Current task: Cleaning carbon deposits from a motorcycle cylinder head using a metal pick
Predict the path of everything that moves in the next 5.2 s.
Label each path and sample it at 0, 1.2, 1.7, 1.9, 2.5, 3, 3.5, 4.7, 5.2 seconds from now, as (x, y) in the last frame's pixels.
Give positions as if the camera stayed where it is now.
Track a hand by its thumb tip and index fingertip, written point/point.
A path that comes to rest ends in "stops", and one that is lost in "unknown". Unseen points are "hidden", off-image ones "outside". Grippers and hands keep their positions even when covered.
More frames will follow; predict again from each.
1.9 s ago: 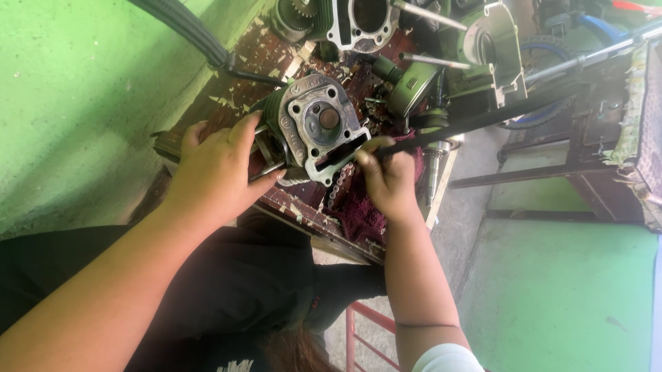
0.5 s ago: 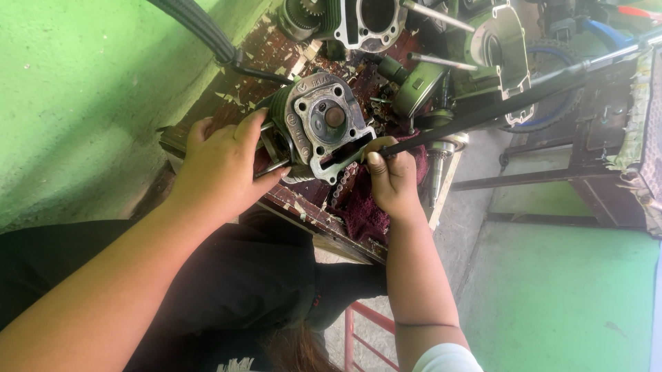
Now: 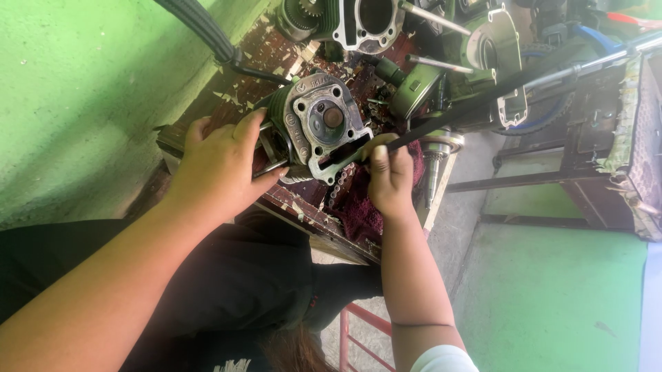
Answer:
long dark metal pick: (468, 107) (471, 114) (456, 103) (453, 95) (465, 111) (478, 109) (462, 107) (458, 86) (459, 87)
right hand: (379, 148)/(362, 154) (364, 144)/(359, 152) (362, 148)/(361, 154) (359, 153)/(358, 157) (369, 144)/(365, 149) (380, 136)/(370, 145) (368, 140)/(364, 151) stops

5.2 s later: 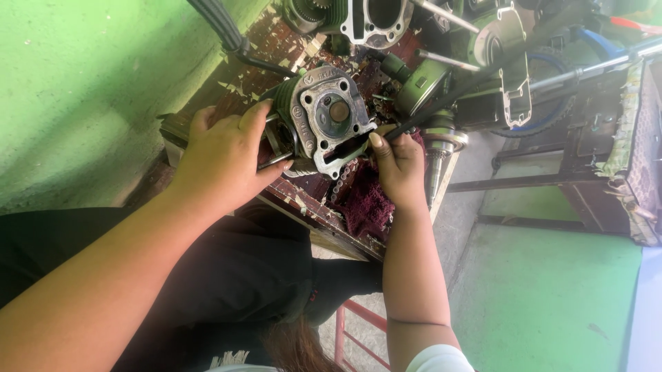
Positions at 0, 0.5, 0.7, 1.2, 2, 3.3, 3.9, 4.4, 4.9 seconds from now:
long dark metal pick: (465, 87) (488, 113) (488, 112) (457, 90) (507, 110) (442, 187) (472, 152) (490, 143) (480, 131)
right hand: (374, 138)/(370, 144) (376, 132)/(372, 138) (377, 133)/(372, 139) (372, 139)/(368, 146) (407, 125)/(398, 129) (424, 120)/(438, 110) (435, 119)/(425, 116) (424, 143)/(396, 143) (403, 137)/(387, 145)

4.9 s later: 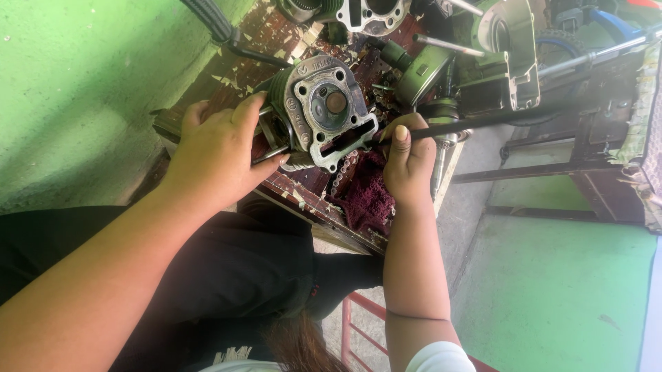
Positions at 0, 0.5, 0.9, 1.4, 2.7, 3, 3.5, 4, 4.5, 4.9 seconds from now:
long dark metal pick: (484, 121) (485, 129) (477, 139) (474, 149) (487, 115) (483, 138) (502, 135) (493, 112) (504, 116) (503, 125)
right hand: (403, 129)/(386, 137) (394, 124)/(386, 128) (389, 133)/(380, 132) (385, 139)/(377, 136) (395, 134)/(382, 137) (392, 138)/(380, 135) (407, 128)/(393, 132) (400, 128)/(383, 136) (406, 124)/(392, 132) (408, 125)/(393, 133)

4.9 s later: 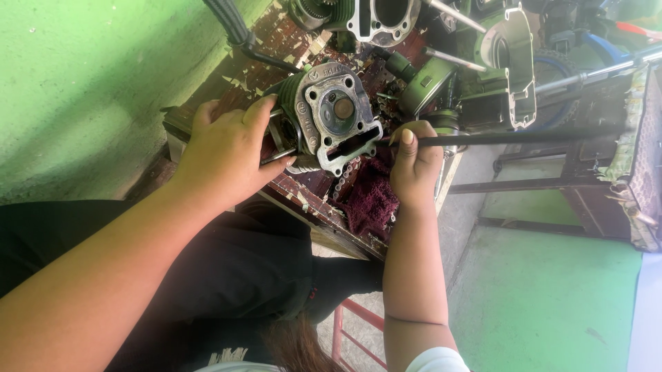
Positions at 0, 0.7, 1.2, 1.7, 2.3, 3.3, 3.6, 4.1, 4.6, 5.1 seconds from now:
long dark metal pick: (502, 137) (497, 152) (520, 151) (500, 138) (496, 132) (505, 126) (509, 132) (509, 127) (505, 124) (512, 126)
right hand: (410, 133)/(395, 140) (400, 141)/(394, 143) (432, 129)/(411, 136) (406, 124)/(398, 131) (403, 123)/(395, 129) (406, 126)/(395, 130) (416, 125)/(404, 128) (414, 125)/(403, 131) (410, 127)/(399, 134) (418, 119)/(405, 127)

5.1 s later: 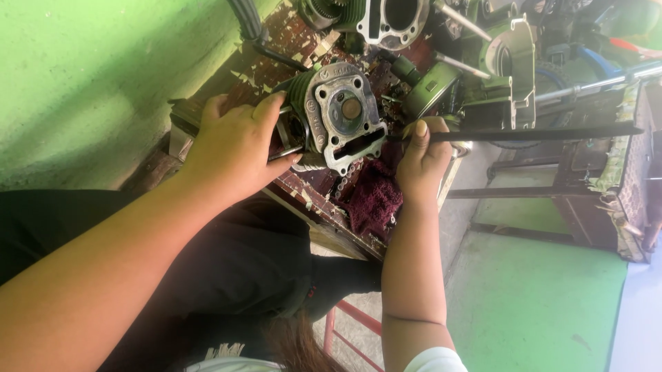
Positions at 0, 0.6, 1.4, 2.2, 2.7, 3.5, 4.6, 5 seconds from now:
long dark metal pick: (515, 135) (511, 135) (510, 144) (509, 140) (505, 143) (509, 143) (510, 143) (533, 159)
right hand: (425, 125)/(410, 132) (416, 127)/(405, 136) (414, 131)/(402, 137) (416, 129)/(399, 136) (408, 136)/(396, 141) (417, 131)/(401, 139) (416, 135)/(403, 139) (442, 138)/(413, 145)

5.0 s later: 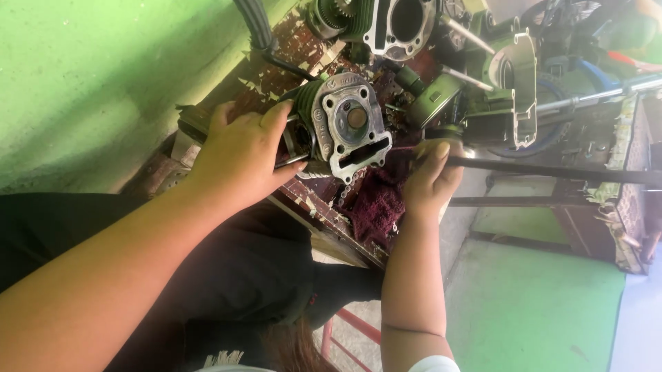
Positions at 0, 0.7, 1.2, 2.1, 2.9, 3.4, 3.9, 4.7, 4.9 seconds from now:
long dark metal pick: (538, 170) (516, 152) (515, 160) (519, 143) (516, 151) stops
right hand: (448, 147)/(418, 154) (429, 140)/(410, 147) (429, 137)/(413, 143) (416, 131)/(405, 139) (397, 139)/(398, 152) (399, 139)/(400, 152) (395, 142)/(397, 155) (389, 142)/(390, 157) (392, 139)/(391, 155)

